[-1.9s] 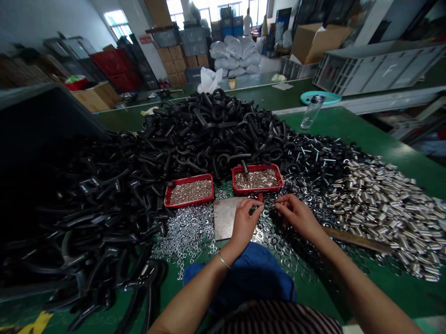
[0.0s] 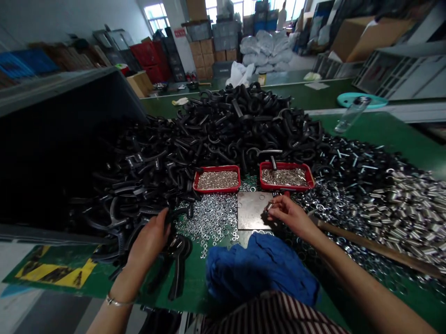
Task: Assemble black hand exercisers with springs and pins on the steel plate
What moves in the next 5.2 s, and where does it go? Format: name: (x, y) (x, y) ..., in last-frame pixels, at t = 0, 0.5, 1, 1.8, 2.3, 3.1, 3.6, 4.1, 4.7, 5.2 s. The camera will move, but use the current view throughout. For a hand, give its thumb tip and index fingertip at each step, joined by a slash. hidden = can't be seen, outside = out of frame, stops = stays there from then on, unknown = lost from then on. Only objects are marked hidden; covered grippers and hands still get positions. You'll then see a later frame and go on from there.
blue cloth: (261, 269) (261, 269) (261, 269) (261, 269) (245, 272) (228, 273) stops
black exerciser handle with spring housing: (167, 232) (257, 220) (269, 213) (280, 241) (226, 202) (264, 212) (248, 207) (254, 206) (258, 208) (262, 213)
silver coil spring: (269, 208) (284, 212) (283, 208) (285, 226) (218, 179) (258, 203) (237, 193) (244, 192) (246, 193) (250, 193)
left hand: (169, 225)/(169, 210) (268, 219)/(263, 206) (277, 203)/(272, 201) (297, 239)/(296, 233) (223, 181)/(224, 186) (266, 199)/(270, 205) (245, 190)/(249, 196) (255, 187)/(257, 193) (256, 190)/(257, 194) (258, 192)/(258, 196)
right hand: (269, 209)/(272, 205) (285, 214)/(285, 209) (289, 209)/(290, 208) (283, 216)/(284, 217) (255, 278)/(239, 262) (288, 226)/(279, 225) (277, 179)/(278, 180) (282, 186)/(277, 184) (274, 204)/(269, 201) (355, 206)/(355, 204)

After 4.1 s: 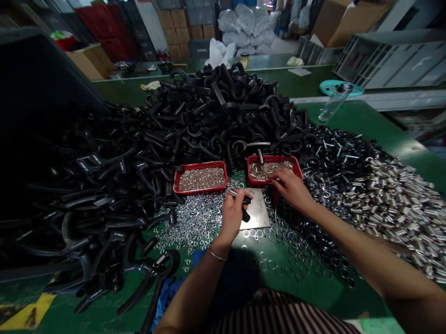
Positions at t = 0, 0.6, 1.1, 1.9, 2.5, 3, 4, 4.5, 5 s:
black exerciser handle with spring housing: (245, 209) (248, 210) (253, 215) (241, 207) (247, 214) (250, 215) (254, 213) (262, 218) (265, 208)
silver coil spring: (233, 194) (234, 194) (238, 195) (223, 191) (233, 195) (237, 196) (247, 193) (251, 192) (255, 193)
black-knobbed adjusting screw: hidden hidden (346, 189) (273, 240) (295, 202) (298, 200) (268, 202) (275, 204) (271, 205)
left hand: (244, 188)/(247, 193) (245, 191)/(246, 195) (247, 193)/(248, 197) (232, 187)/(234, 191) (244, 192)/(246, 196) (248, 194)/(250, 197) (257, 189)/(258, 194) (264, 191)/(264, 196) (266, 194)/(268, 196)
right hand: (272, 182)/(267, 180) (264, 202)/(259, 199) (340, 196)/(340, 194) (282, 242)/(280, 236) (296, 204)/(295, 201) (299, 203)/(300, 198) (279, 207)/(268, 199) (279, 209)/(271, 199) (277, 206)/(272, 201)

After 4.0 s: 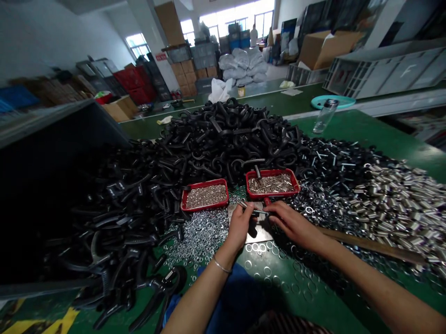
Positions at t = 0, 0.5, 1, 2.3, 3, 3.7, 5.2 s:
black exerciser handle with spring housing: (252, 225) (258, 229) (259, 219) (254, 228) (257, 218) (256, 225) (260, 219)
silver coil spring: (244, 206) (247, 205) (250, 206) (246, 218) (255, 212) (252, 215) (261, 218)
black-knobbed adjusting screw: (263, 213) (269, 216) (266, 216) (260, 229) (261, 230) (261, 229) hidden
left hand: (252, 202)/(254, 207) (257, 203)/(260, 208) (259, 206)/(262, 208) (254, 220)/(256, 223) (261, 212)/(262, 213) (257, 216)/(258, 218) (264, 220)/(261, 216)
right hand: (273, 218)/(263, 211) (274, 220)/(265, 211) (270, 217)/(267, 213) (260, 224)/(261, 246) (263, 227)/(264, 244) (263, 222)/(262, 246) (277, 236)/(271, 236)

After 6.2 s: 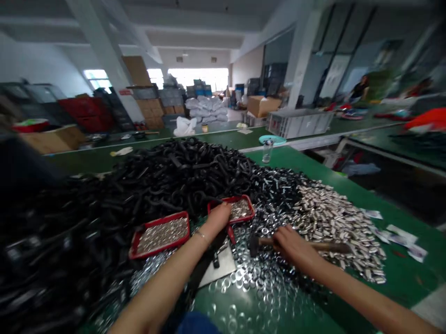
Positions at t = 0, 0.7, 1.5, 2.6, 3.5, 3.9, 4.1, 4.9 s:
wooden-handled hammer: (303, 245) (264, 258) (257, 255) (256, 258) (249, 262) (245, 265) (246, 265) (245, 256)
black exerciser handle with spring housing: (216, 258) (213, 257) (211, 254) (220, 259) (226, 268) (229, 272) (231, 275) (235, 294)
black hooked exerciser handle: hidden (212, 201) (212, 201) (209, 195) (202, 264) (212, 264) (214, 265) (216, 279)
right hand: (276, 245)/(275, 245) (243, 250)/(249, 257) (236, 245)/(236, 244) (221, 243)/(222, 248) unknown

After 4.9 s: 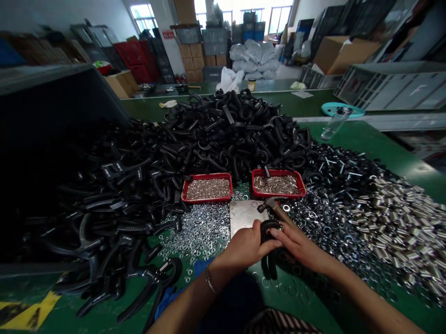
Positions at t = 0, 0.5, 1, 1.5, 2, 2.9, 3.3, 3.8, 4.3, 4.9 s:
wooden-handled hammer: (300, 234) (308, 240) (308, 240) (308, 240) (308, 240) (307, 243) (310, 239) (302, 247) (340, 229) (344, 238)
black exerciser handle with spring housing: (272, 258) (248, 231) (250, 227) (250, 227) (249, 229) (252, 228) (250, 228) (253, 222) (248, 232) (244, 225)
black hooked exerciser handle: (266, 243) (252, 209) (249, 212) (246, 216) (245, 214) (249, 211) (252, 211) (257, 214) (257, 229) (260, 229)
small metal pin: hidden hidden hidden (277, 178) (258, 208) hidden hidden hidden hidden hidden
left hand: (279, 242)/(265, 230) (260, 210)/(252, 205) (267, 180)/(268, 181) (247, 186)/(249, 186) (238, 208)/(244, 209) (249, 213)/(249, 215) (252, 214)/(251, 216) (255, 228)/(245, 203) (253, 220)/(249, 204) (248, 226)/(250, 216)
right hand: (273, 231)/(271, 237) (275, 184)/(274, 185) (276, 181)/(272, 180) (280, 183)/(274, 182) (262, 204)/(263, 206) (278, 214)/(286, 212) (279, 213)/(278, 209) (270, 220)/(272, 219) (312, 209)/(312, 209) (281, 210)/(282, 214)

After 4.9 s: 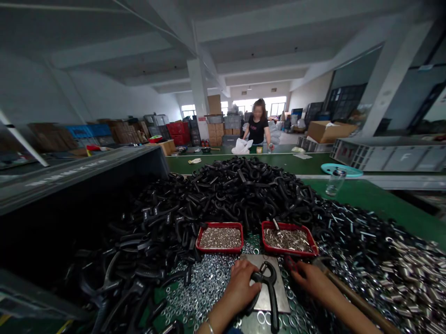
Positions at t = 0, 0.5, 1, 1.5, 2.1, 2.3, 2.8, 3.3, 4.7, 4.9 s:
red-handled screwdriver: (291, 266) (298, 255) (277, 254) (267, 256) (269, 252) (270, 251) (266, 240) (272, 255) (257, 256) (264, 252)
black exerciser handle with spring housing: (255, 289) (257, 289) (258, 296) (259, 298) (260, 296) stops
right hand: (294, 270)/(296, 277) (293, 255)/(294, 257) (277, 256)/(278, 259) (264, 262)/(271, 262) (270, 257)/(273, 258) (269, 258)/(273, 259) (269, 242)/(268, 249) (272, 262)/(275, 263) (258, 265)/(261, 264) (271, 263)/(270, 263)

